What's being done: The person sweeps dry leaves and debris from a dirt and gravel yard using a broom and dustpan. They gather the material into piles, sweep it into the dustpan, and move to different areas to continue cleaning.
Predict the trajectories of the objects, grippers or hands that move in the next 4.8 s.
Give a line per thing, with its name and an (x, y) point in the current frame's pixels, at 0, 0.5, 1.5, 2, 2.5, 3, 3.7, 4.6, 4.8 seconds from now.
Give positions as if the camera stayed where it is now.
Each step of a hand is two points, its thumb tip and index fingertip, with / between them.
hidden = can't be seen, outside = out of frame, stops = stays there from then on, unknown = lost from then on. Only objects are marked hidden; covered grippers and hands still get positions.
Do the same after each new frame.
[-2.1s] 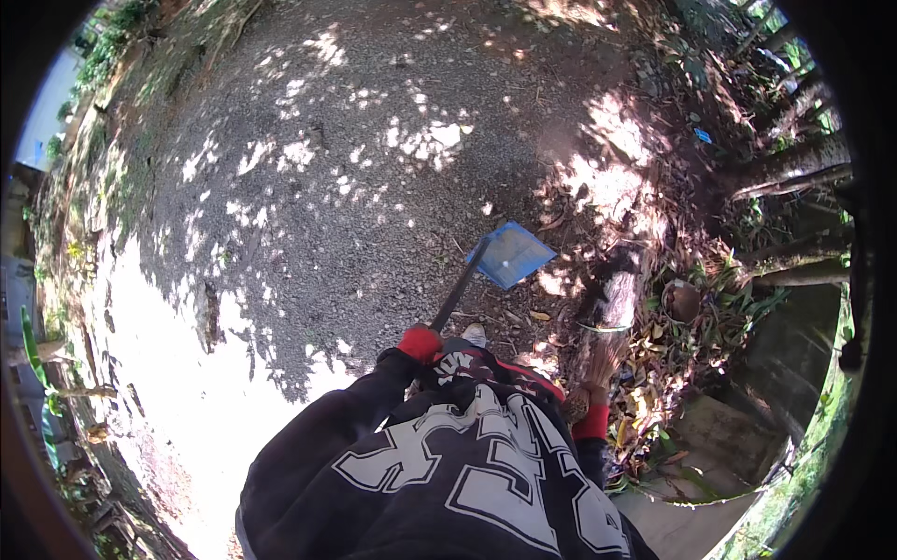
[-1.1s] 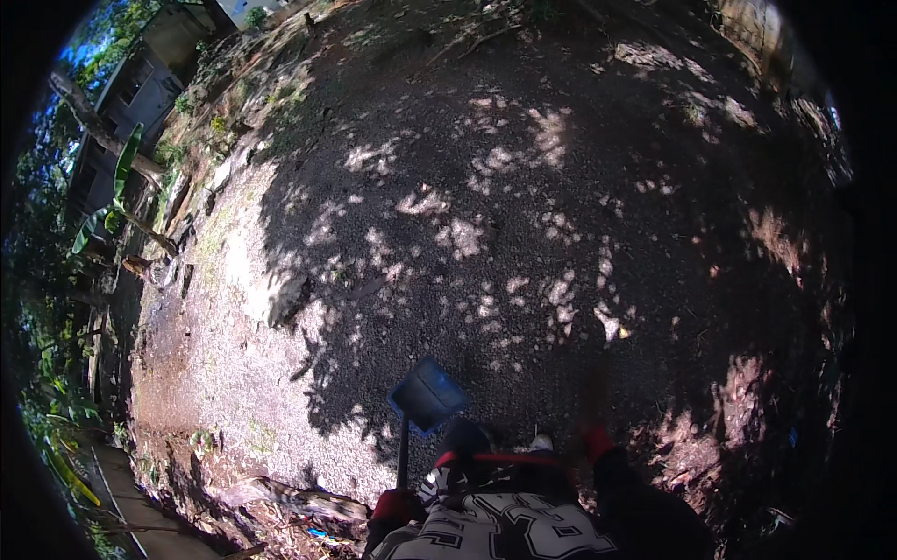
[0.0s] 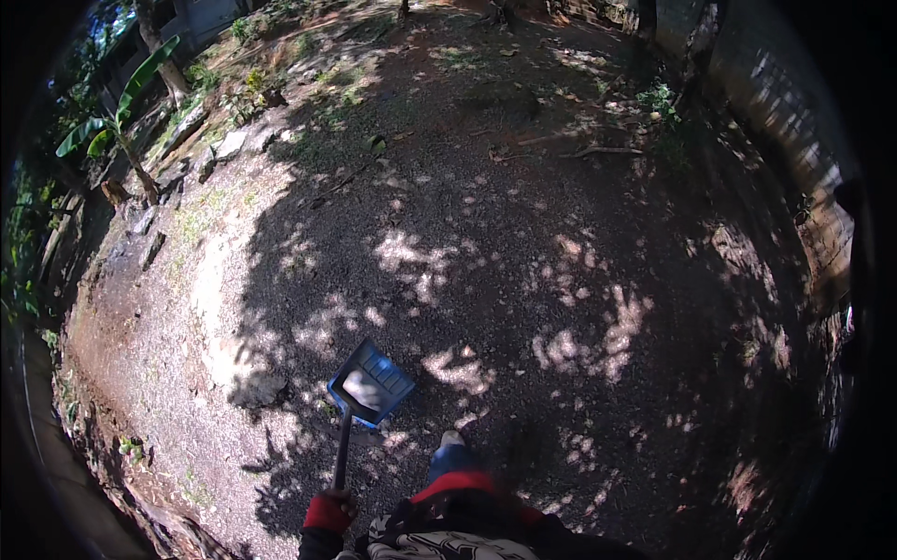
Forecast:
blue long-handled dustpan: (369, 385) (314, 269) (276, 172) (273, 117) (301, 139) (305, 182) (286, 141) (323, 167) (329, 158)
brown stick broom: (524, 451) (479, 328) (379, 190) (312, 126) (270, 155) (258, 190) (265, 144) (303, 157) (304, 152)
long thin branch: (345, 178) (345, 178) (345, 178) (345, 178) (345, 178) (344, 176) (271, 199) hidden hidden
left hand: (343, 495)/(344, 500) (302, 370)/(303, 371) (236, 201)/(237, 202) (258, 139)/(266, 144) (247, 163)/(250, 166) (224, 179)/(219, 184) (283, 164)/(284, 166) (285, 158)/(288, 157) (283, 158)/(285, 157)
right hand: (512, 497)/(518, 495) (489, 360)/(496, 359) (378, 208)/(388, 210) (289, 141)/(301, 143) (246, 166)/(253, 164) (303, 212)/(306, 218) (225, 245)/(224, 252) (281, 150)/(285, 155) (276, 149)/(281, 155)

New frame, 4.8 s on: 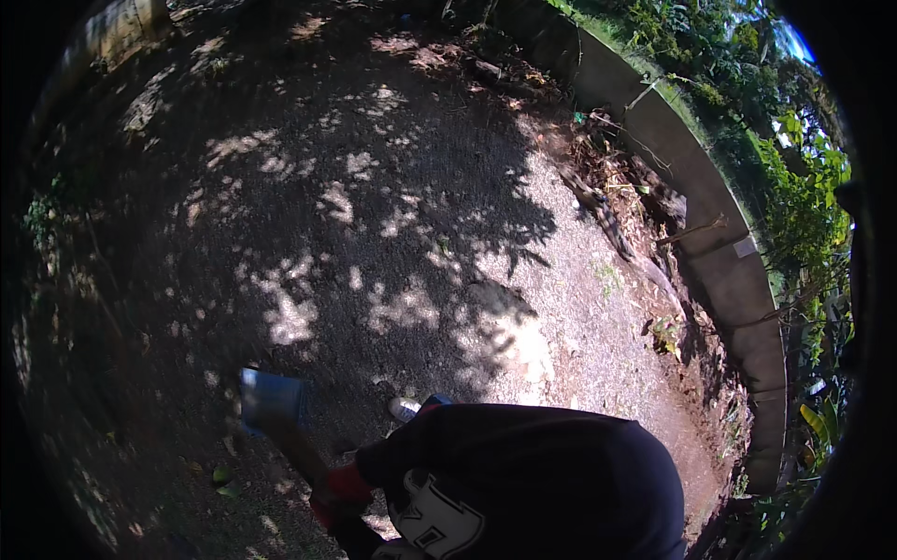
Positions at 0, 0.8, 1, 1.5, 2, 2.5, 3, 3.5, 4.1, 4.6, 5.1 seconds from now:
blue long-handled dustpan: (273, 400) (283, 502) (325, 509) (347, 509) (300, 504) (283, 488) (276, 484) (262, 494) (239, 550) (231, 545) (209, 534)
brown stick broom: (299, 452) (304, 426) (332, 411) (368, 487) (301, 400) (300, 467) (292, 472) (250, 451) (221, 497) (201, 481) (174, 474)
broad yellow-green leaf: (220, 476) (220, 476) (220, 476) (220, 476) (220, 476) (220, 476) (220, 476) (220, 476) (220, 476) (220, 476) (209, 519)
left hand: (335, 467)/(331, 473) outside outside/(415, 557) (413, 547)/(411, 544) (374, 556)/(375, 552) (341, 535)/(352, 536) (333, 532)/(340, 531) outside outside outside outside
right hand: (339, 497)/(337, 488) (406, 436)/(407, 423) (400, 424)/(401, 413) (411, 506)/(414, 498) (338, 417)/(342, 408) (324, 464)/(326, 455) (315, 468)/(323, 468) (281, 456)/(288, 446) (242, 492)/(242, 482) (233, 492)/(233, 489) (191, 477)/(192, 465)

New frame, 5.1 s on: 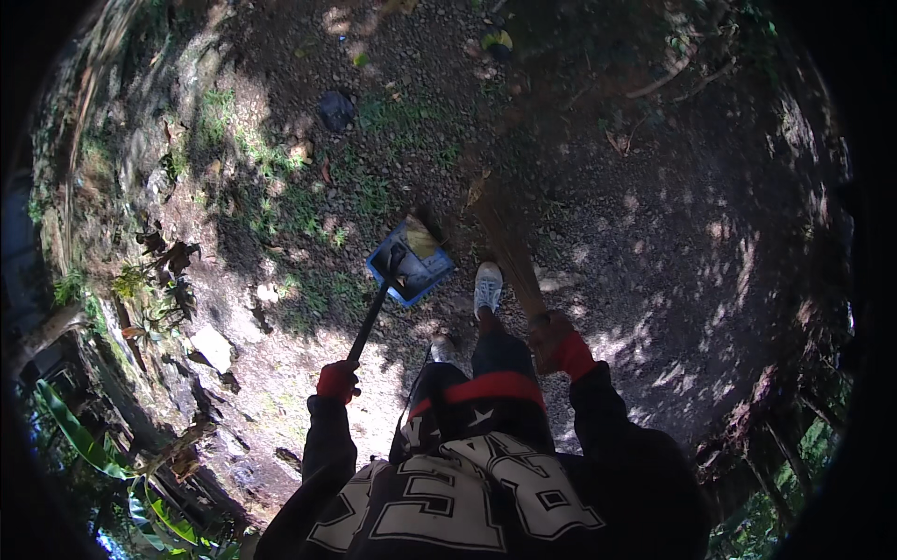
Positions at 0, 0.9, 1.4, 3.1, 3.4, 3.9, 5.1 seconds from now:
blue long-handled dustpan: (408, 262) (375, 268) (348, 287) (250, 352) (246, 345) (244, 346) (254, 347)
brown stick broom: (514, 262) (473, 232) (401, 311) (259, 324) (266, 339) (279, 349) (275, 350)
broad yellow-green leaf: (421, 241) (407, 235) (367, 270) (246, 347) (245, 340) (247, 346) hidden
left hand: (355, 365)/(358, 367) (354, 362)/(357, 352) (351, 372)/(355, 365) (274, 415)/(273, 405) (266, 406)/(271, 403) stops
right hand: (530, 338)/(537, 323) (477, 300)/(489, 292) (434, 366)/(446, 350) (284, 341)/(286, 329) (297, 381)/(300, 369) (308, 392)/(315, 381) (302, 382)/(308, 370)

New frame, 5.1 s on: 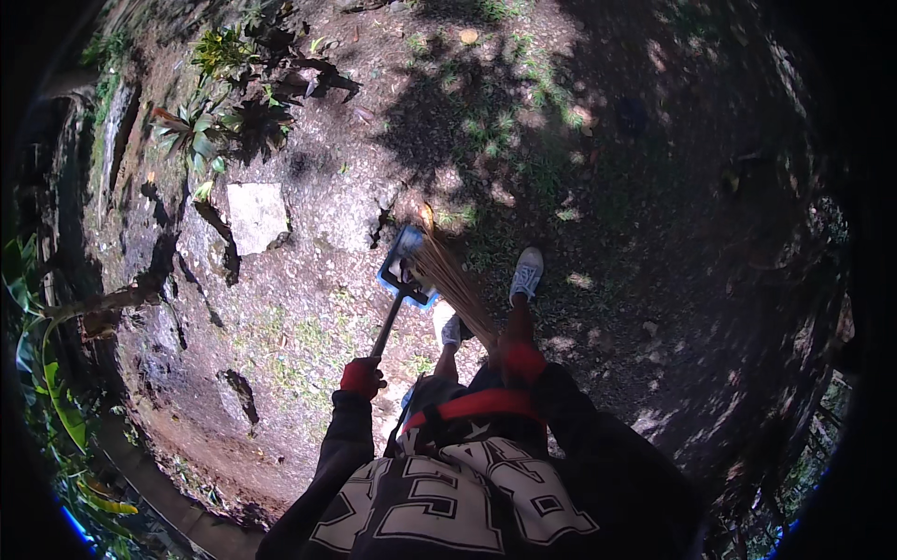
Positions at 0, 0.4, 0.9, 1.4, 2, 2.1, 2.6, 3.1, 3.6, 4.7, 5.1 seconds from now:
blue long-handled dustpan: (411, 267) (409, 267) (399, 265) (432, 155) (421, 91) (420, 97) (422, 101) (380, 96) (314, 130) (308, 126) (319, 119)
brown stick broom: (458, 291) (463, 242) (448, 278) (526, 166) (476, 126) (489, 117) (451, 115) (431, 53) (374, 99) (350, 133) (344, 110)
orange dry leaf: (428, 216) (411, 246) (429, 206) (449, 160) (470, 49) (470, 49) (436, 55) (397, 64) (327, 98) hidden hidden
left hand: (378, 366)/(381, 360) (373, 364)/(376, 357) (364, 363)/(367, 360) (338, 268)/(342, 265) (361, 178)/(364, 181) (360, 183)/(365, 187) (356, 192)/(360, 184) (310, 231)/(313, 223) (273, 223)/(278, 227) (260, 218)/(264, 222) (267, 240)/(273, 242)
right hand: (494, 353)/(500, 340) (483, 316)/(491, 303) (481, 348)/(489, 333) (537, 260)/(549, 245) (517, 207)/(519, 198) (534, 197)/(535, 191) (499, 181)/(504, 173) (480, 104)/(487, 94) (404, 146)/(413, 142) (409, 170)/(411, 167) (422, 146)/(420, 140)

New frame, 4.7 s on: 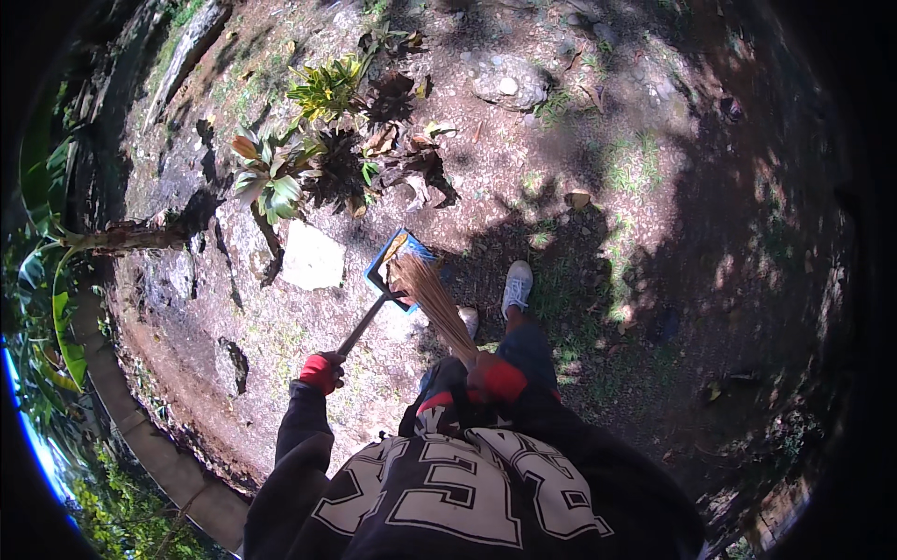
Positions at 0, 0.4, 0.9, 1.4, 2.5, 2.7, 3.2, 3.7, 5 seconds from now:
blue long-handled dustpan: (401, 272) (415, 269) (347, 262) (318, 247) (292, 234) (289, 235) (301, 241) (304, 245) (315, 244)
brown stick broom: (437, 308) (442, 297) (361, 264) (365, 147) (301, 213) (301, 182) (281, 253) (294, 211) (318, 228)
left hand: (339, 357)/(342, 358) (342, 376)/(345, 374) (298, 367)/(302, 365) (268, 332)/(272, 334) (239, 299)/(243, 295) (237, 305)/(239, 299) (239, 307)/(246, 297) (233, 301)/(238, 298) (231, 307)/(237, 305)
right hand: (471, 383)/(473, 372) (489, 386)/(490, 369) (426, 360)/(434, 335) (401, 229)/(411, 222) (267, 298)/(295, 284) (263, 258)/(288, 253) (254, 317)/(274, 315) (283, 238)/(288, 242) (292, 298)/(315, 295)

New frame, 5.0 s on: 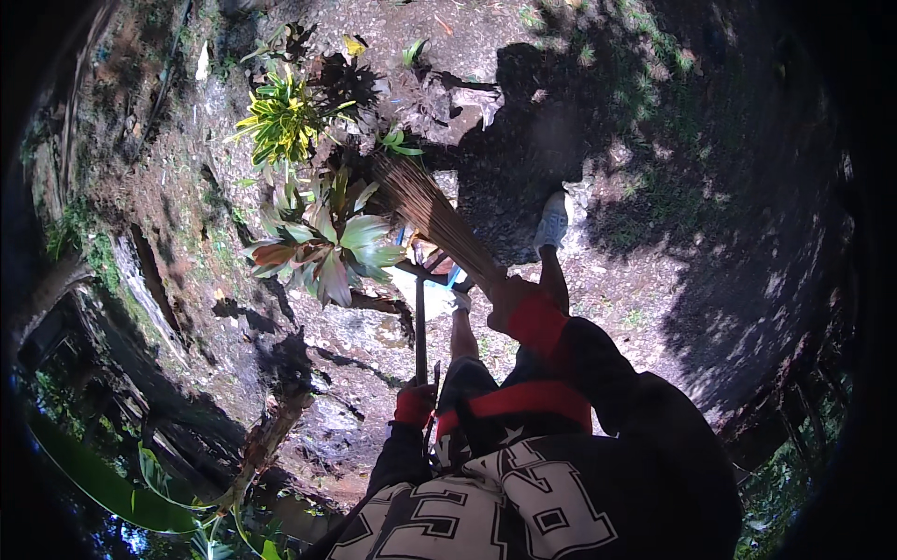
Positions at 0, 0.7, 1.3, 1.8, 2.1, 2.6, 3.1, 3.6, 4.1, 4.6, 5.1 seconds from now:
brown stick broom: (442, 224) (454, 231) (405, 183) (446, 190) (450, 186) (452, 203) (462, 207) (457, 208) (461, 201) (459, 205) (444, 196)
withered brown leaf: hidden hidden hidden hidden hidden hidden (339, 179) (436, 264) (441, 267) (441, 267) hidden
dark dry leaf: hidden hidden hidden hidden hidden hidden hidden hidden (344, 175) (366, 190) (417, 245)
left hand: (429, 395)/(432, 387) (432, 390)/(435, 386) (441, 394)/(438, 391) (445, 390)/(436, 387) (446, 383)/(431, 381) (402, 258)/(396, 236) (381, 213)/(376, 192) (439, 264)/(443, 247) (384, 222)/(379, 212) (399, 246)/(391, 236) (423, 363)/(418, 358)
right hand: (499, 314)/(513, 286) (502, 330)/(513, 289) (435, 177)/(428, 168) (547, 248)/(545, 212) (537, 267)/(537, 241) (534, 298)/(532, 268) (529, 301)/(532, 267) (521, 303)/(522, 272) (543, 309)/(547, 270) (535, 301)/(535, 259) (503, 264)/(515, 235)

